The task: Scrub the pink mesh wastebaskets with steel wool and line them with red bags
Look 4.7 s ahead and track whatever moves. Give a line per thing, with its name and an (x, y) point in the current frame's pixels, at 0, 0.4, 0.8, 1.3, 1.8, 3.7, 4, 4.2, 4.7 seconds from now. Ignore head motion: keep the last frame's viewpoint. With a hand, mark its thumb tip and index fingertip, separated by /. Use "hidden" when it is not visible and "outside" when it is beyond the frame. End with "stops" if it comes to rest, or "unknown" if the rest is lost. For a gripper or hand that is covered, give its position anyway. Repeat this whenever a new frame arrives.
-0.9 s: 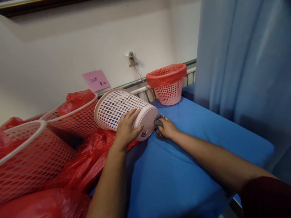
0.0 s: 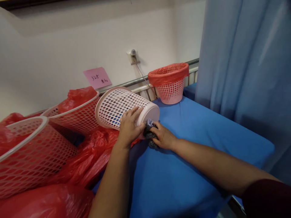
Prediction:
pink mesh wastebasket: (127, 112) (127, 111) (127, 112) (127, 112) (125, 113) (122, 92) (125, 102) (132, 109) (150, 111)
gray steel wool scrubber: (151, 134) (158, 129) (142, 122) (160, 123) (157, 133) (163, 125) (179, 110) (160, 122) (153, 137)
left hand: (144, 122)/(143, 108) (144, 124)/(144, 109) (135, 117)/(141, 110) (136, 116)/(141, 110) (131, 116)/(130, 107) (117, 94)/(113, 94) (135, 124)/(139, 126) (141, 134)/(145, 135) (142, 141)/(140, 138)
right hand: (153, 138)/(148, 132) (160, 125)/(158, 120) (149, 128)/(141, 119) (161, 124)/(157, 118) (157, 130)/(155, 124) (162, 122)/(161, 116) (179, 106)/(181, 102) (163, 123)/(159, 114) (158, 145)/(150, 128)

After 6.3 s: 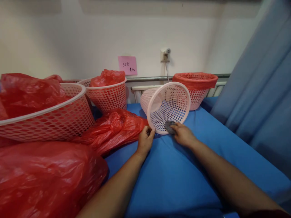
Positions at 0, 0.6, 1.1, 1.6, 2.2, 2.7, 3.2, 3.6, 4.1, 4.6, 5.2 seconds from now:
gray steel wool scrubber: (170, 127) (164, 132) (164, 133) (164, 136) (164, 135) (165, 132) (163, 135) (173, 130) (177, 127) (187, 116) (184, 121)
left hand: (156, 130)/(155, 131) (159, 132)/(157, 132) (160, 133)/(159, 132) (153, 128)/(153, 131) (159, 132)/(157, 132) (161, 133)/(159, 132) (160, 132)/(157, 131) (158, 130)/(155, 131) (157, 130)/(156, 132) (156, 130)/(155, 132) (155, 129)/(153, 132)
right hand: (175, 134)/(169, 127) (170, 139)/(162, 130) (170, 139)/(162, 130) (168, 140)/(160, 132) (171, 139)/(162, 131) (170, 144)/(161, 130) (168, 144)/(159, 132) (178, 136)/(171, 130) (182, 133)/(176, 128) (190, 122)/(187, 116) (187, 126)/(184, 122)

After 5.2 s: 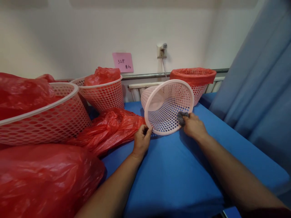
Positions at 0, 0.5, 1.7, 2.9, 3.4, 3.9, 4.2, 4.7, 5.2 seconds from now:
pink mesh wastebasket: (168, 107) (168, 107) (166, 107) (162, 106) (163, 106) (166, 106) stops
gray steel wool scrubber: (182, 118) (189, 108) (181, 115) (164, 135) (162, 133) (165, 132) (185, 110) (177, 117) (168, 134)
left hand: (152, 127)/(150, 131) (153, 129)/(152, 131) (150, 128)/(148, 131) (157, 133)/(156, 131) (159, 133)/(157, 132) (158, 132)/(157, 132) (150, 128)/(149, 131) (153, 130)/(153, 131) (151, 129)/(150, 132)
right hand: (185, 123)/(182, 119) (192, 115)/(189, 108) (185, 120)/(180, 116) (169, 138)/(161, 130) (167, 140)/(158, 133) (170, 137)/(162, 131) (187, 118)/(183, 112) (181, 123)/(176, 118) (172, 135)/(164, 129)

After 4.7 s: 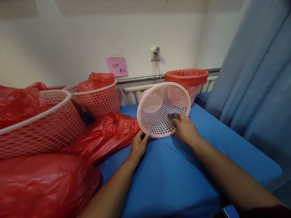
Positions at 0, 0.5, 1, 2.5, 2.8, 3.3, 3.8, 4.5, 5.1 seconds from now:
gray steel wool scrubber: (173, 119) (165, 136) (163, 136) (170, 122) (167, 128) (180, 114) (175, 128) (153, 136) (173, 97)
left hand: (150, 134)/(150, 134) (148, 132)/(147, 136) (153, 135)/(153, 135) (147, 132)/(146, 134) (148, 132)/(146, 134) (143, 130)/(141, 133) (149, 132)/(148, 135) (147, 132)/(148, 131) (147, 130)/(148, 131)
right hand: (178, 125)/(172, 120) (169, 138)/(161, 131) (166, 140)/(159, 133) (175, 129)/(170, 123) (173, 133)/(168, 128) (185, 120)/(181, 115) (178, 129)/(175, 126) (158, 138)/(152, 133) (175, 97)/(174, 90)

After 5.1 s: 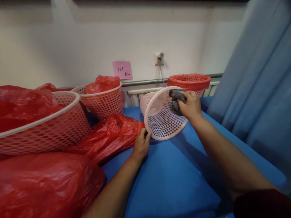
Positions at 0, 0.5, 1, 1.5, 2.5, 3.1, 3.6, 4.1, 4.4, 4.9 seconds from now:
pink mesh wastebasket: (164, 113) (163, 112) (161, 111) (167, 112) (164, 114) (165, 112) (164, 115) (165, 112) (165, 114) (155, 103)
gray steel wool scrubber: (177, 101) (140, 118) (187, 121) (157, 147) (180, 126) (146, 116) (181, 93) (160, 144) (165, 144) (178, 146)
right hand: (179, 101)/(178, 94) (146, 125)/(140, 120) (184, 115)/(183, 115) (156, 140)/(157, 133) (187, 130)/(181, 129) (158, 123)/(147, 117) (180, 102)/(179, 92) (162, 142)/(157, 133) (169, 143)/(162, 138) (183, 148)/(176, 137)

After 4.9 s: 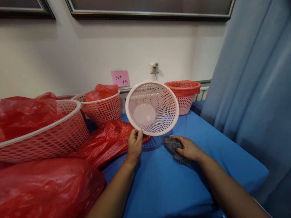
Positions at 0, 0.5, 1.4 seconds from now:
pink mesh wastebasket: (152, 108) (158, 111) (160, 115)
gray steel wool scrubber: (175, 148) (165, 158) (178, 156)
left hand: (143, 130)/(143, 133) (142, 107)/(143, 113) unknown
right hand: (179, 149)/(172, 139) (165, 163)/(160, 149) (132, 147)/(128, 135)

